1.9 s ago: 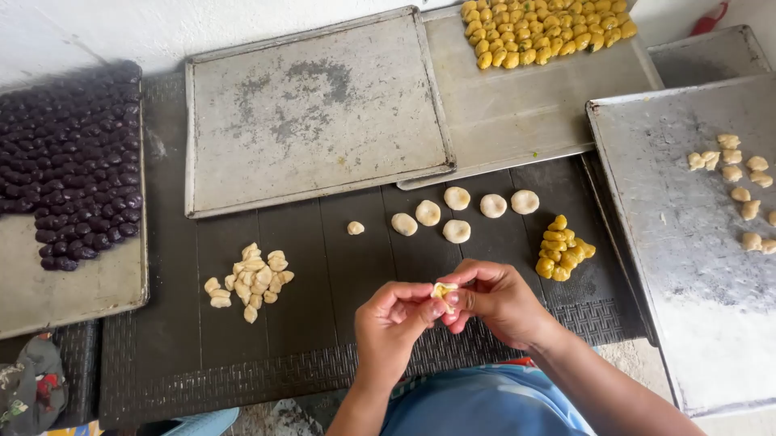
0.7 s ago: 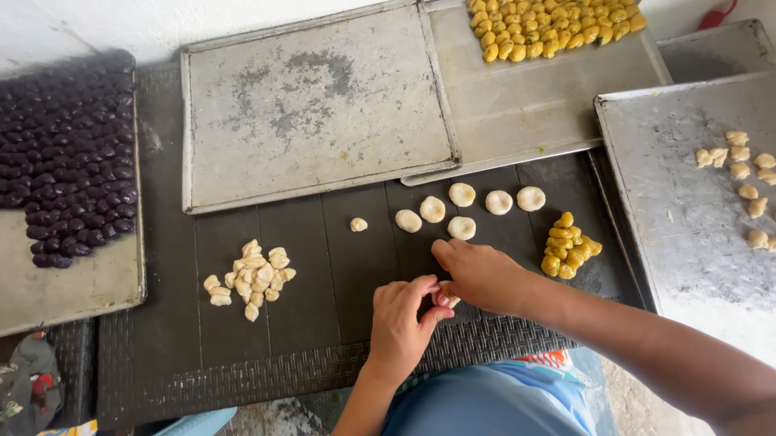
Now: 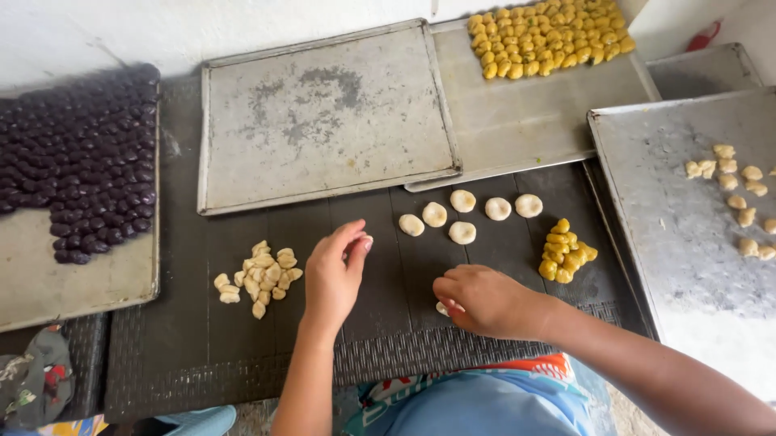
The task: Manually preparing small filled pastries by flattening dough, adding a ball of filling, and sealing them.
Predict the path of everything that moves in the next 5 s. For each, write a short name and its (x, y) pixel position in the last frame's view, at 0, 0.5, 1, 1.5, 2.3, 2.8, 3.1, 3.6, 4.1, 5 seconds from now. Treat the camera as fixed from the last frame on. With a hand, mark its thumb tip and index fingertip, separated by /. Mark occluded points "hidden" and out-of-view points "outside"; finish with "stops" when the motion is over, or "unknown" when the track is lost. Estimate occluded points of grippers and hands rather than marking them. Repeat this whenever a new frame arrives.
white dough pastry 1: (445, 308) (379, 226) stops
white dough pastry 2: (366, 240) (421, 286) (447, 290) (448, 283) (442, 290) (453, 292) (453, 281) (444, 290) (449, 295) (352, 233)
yellow filling ball 2: (560, 226) (560, 226) (560, 226) (569, 234) (498, 268) (449, 292) (453, 279) hidden hidden hidden
left hand: (368, 243)/(364, 225) (416, 303)/(411, 275) (460, 329)/(443, 277) (463, 332)/(454, 286) (442, 299)/(439, 279) (445, 301)/(436, 275) (448, 288)/(443, 276) (445, 291)/(441, 274) (411, 303)/(421, 282) (340, 287)/(328, 272)
right hand: (450, 309)/(448, 304) (428, 289)/(421, 282) (449, 314)/(446, 273) (559, 246)/(564, 219) (447, 290)/(440, 277) (461, 296)/(453, 280) (465, 282)/(441, 279) (455, 291)/(448, 284) (447, 293)/(443, 274) (374, 293)/(356, 266)

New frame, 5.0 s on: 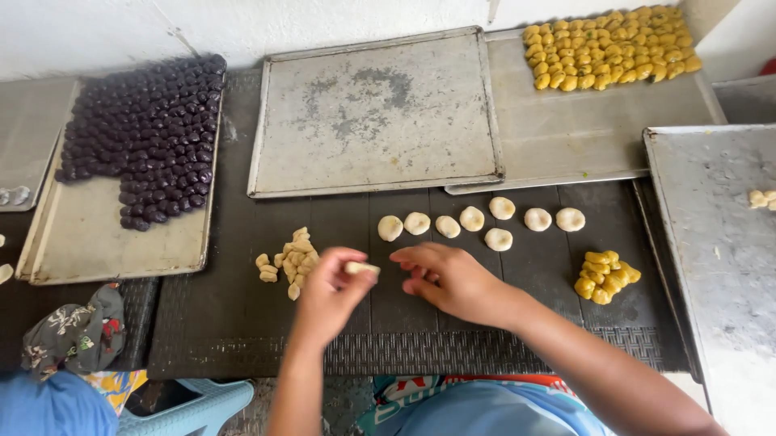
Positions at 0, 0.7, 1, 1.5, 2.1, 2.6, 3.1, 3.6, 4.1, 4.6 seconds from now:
white dough pastry 3: (361, 269) (479, 287) (478, 288) (477, 289) (477, 288) (474, 288) (470, 296) (488, 291) (474, 295) (477, 302)
yellow filling ball 3: hidden hidden hidden hidden (605, 282) (513, 281) (500, 285) (486, 290) hidden hidden
left hand: (376, 277)/(366, 261) (437, 281)/(444, 267) (476, 315)/(470, 281) (488, 324)/(475, 278) (479, 316)/(471, 282) (468, 287)/(468, 272) (465, 300)/(465, 284) (479, 304)/(473, 277) (475, 301)/(476, 291) (474, 303)/(474, 276)
right hand: (409, 286)/(394, 259) (481, 293)/(486, 279) (471, 305)/(468, 290) (563, 265)/(573, 231) (622, 284)/(619, 251) (513, 293)/(513, 273) (474, 296)/(469, 285) (497, 291)/(488, 277) (481, 306)/(470, 290) (480, 297)/(477, 283)

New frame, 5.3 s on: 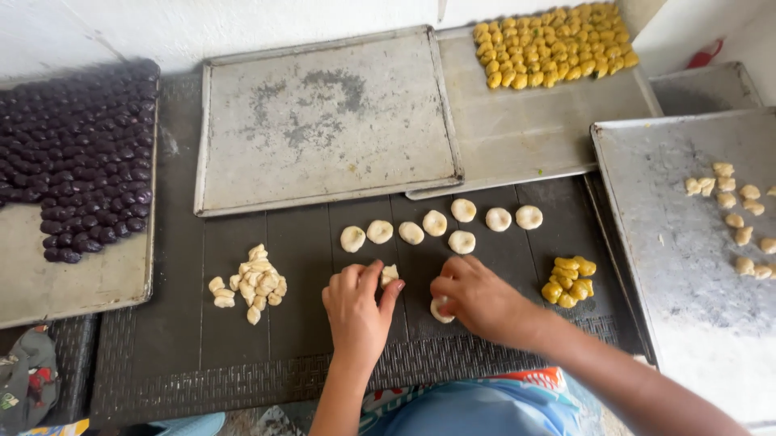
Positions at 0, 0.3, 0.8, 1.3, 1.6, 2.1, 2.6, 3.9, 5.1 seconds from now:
white dough pastry 3: (441, 310) (482, 261) (500, 249) stops
white dough pastry 4: (388, 275) (402, 280) (472, 275) (459, 295) (452, 307) (457, 307) (454, 307) (449, 309) (445, 309)
left hand: (399, 282)/(381, 265) (403, 285)/(401, 273) (405, 298)/(400, 287) (456, 339)/(450, 300) (464, 345)/(455, 300) (457, 340)/(455, 307) (458, 345)/(461, 318) (446, 318)/(443, 298) (429, 307)/(436, 298)
right hand: (444, 306)/(441, 303) (480, 262)/(484, 265) (472, 283)/(465, 269) (455, 329)/(449, 306) (460, 332)/(457, 298) (564, 294)/(568, 277) (588, 255)/(575, 244) (456, 313)/(447, 297) (437, 303)/(439, 280)

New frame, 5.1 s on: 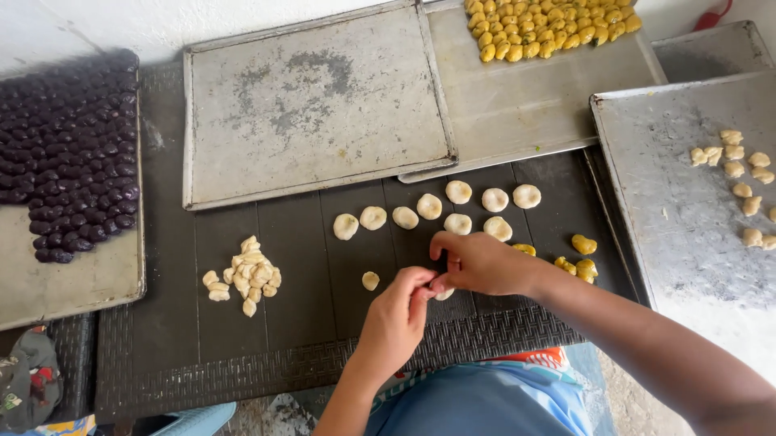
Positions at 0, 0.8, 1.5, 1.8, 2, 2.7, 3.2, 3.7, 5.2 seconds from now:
white dough pastry 4: (443, 292) (378, 267) (378, 279) (326, 249) stops
white dough pastry 5: (370, 281) (370, 283) (430, 280) (428, 283) (432, 288) (435, 289) (433, 290) (444, 284) (437, 278)
yellow filling ball 4: (524, 251) (524, 251) (524, 251) (524, 251) (524, 251) (441, 275) (441, 278) (441, 281) hidden
left hand: (425, 291)/(432, 282) (375, 289)/(370, 272) (376, 277)/(366, 273) (406, 291)/(409, 269) (439, 315)/(432, 275) (431, 281)/(429, 279) (433, 293)/(434, 271) (439, 294)/(433, 283) (258, 290)/(244, 293)
right hand: (433, 287)/(436, 263) (400, 284)/(378, 272) (431, 281)/(430, 258) (434, 324)/(428, 287) (440, 324)/(434, 279) (444, 281)/(442, 263) (440, 291)/(432, 283) (446, 285)/(440, 276) (439, 279)/(427, 265)

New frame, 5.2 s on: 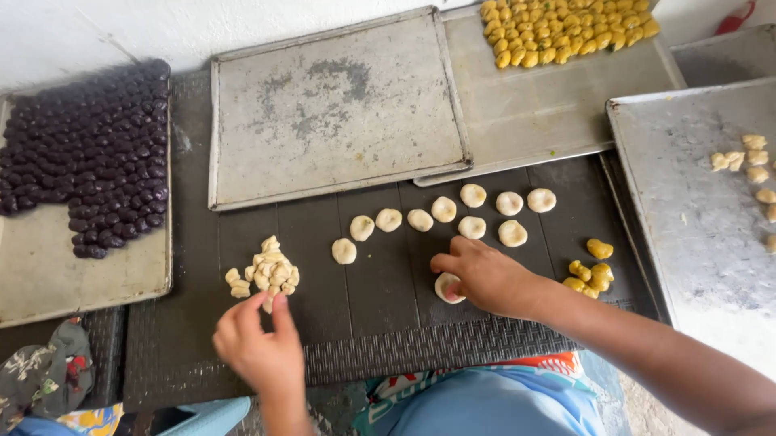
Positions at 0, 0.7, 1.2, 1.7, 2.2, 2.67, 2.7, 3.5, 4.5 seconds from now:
white dough pastry 5: (450, 287) (550, 227) stops
white dough pastry 6: (268, 303) (385, 295) (481, 276) (470, 290) (454, 297) (453, 295) (453, 297) (459, 300) (448, 291)
yellow filling ball 5: (599, 248) (599, 248) (599, 248) (599, 248) (599, 248) (589, 252) (588, 254) (465, 294) (454, 292)
left hand: (278, 295)/(265, 297) (382, 308)/(376, 295) (389, 298)/(399, 278) (423, 300)/(434, 292) (466, 337)/(448, 292) (468, 339)/(458, 291) (470, 340)/(460, 291) (457, 313)/(455, 303) (450, 298)/(445, 283)
right hand: (452, 288)/(439, 274) (481, 287)/(473, 273) (473, 287)/(468, 271) (468, 302)/(464, 280) (460, 339)/(455, 298) (593, 265)/(592, 247) (592, 265)/(594, 254) (464, 305)/(458, 268) (463, 307)/(446, 287)

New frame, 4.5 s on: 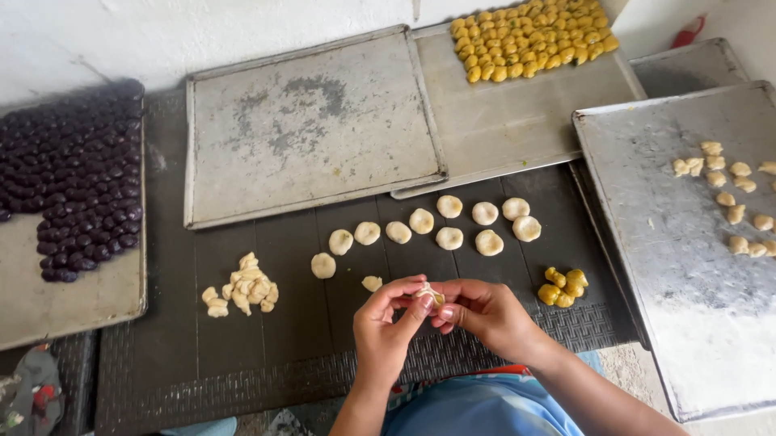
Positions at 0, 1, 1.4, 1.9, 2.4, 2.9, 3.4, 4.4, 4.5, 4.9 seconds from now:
white dough pastry 6: (427, 296) (436, 302) (430, 307) (545, 199) stops
white dough pastry 7: (371, 283) (371, 283) (377, 281) (423, 295) (438, 298) (441, 298) (439, 299) (435, 309) (439, 309) (438, 294)
yellow filling ball 6: (554, 276) (554, 276) (554, 276) (554, 276) (554, 276) (559, 275) (568, 255) (443, 302) (427, 309) (426, 297)
left hand: (427, 302)/(423, 288) (429, 314)/(417, 292) (379, 285)/(375, 274) (424, 302)/(420, 286) (450, 344)/(431, 294) (443, 328)/(435, 291) (437, 328)/(431, 295) (429, 312)/(433, 303) (427, 311)/(427, 299) (447, 312)/(434, 283)
right hand: (442, 311)/(425, 291) (423, 305)/(432, 279) (434, 304)/(430, 297) (506, 232)/(509, 223) (442, 338)/(436, 299) (559, 287)/(554, 276) (565, 266)/(557, 242) (446, 308)/(438, 305) (437, 327)/(433, 292) (444, 288)/(439, 289)

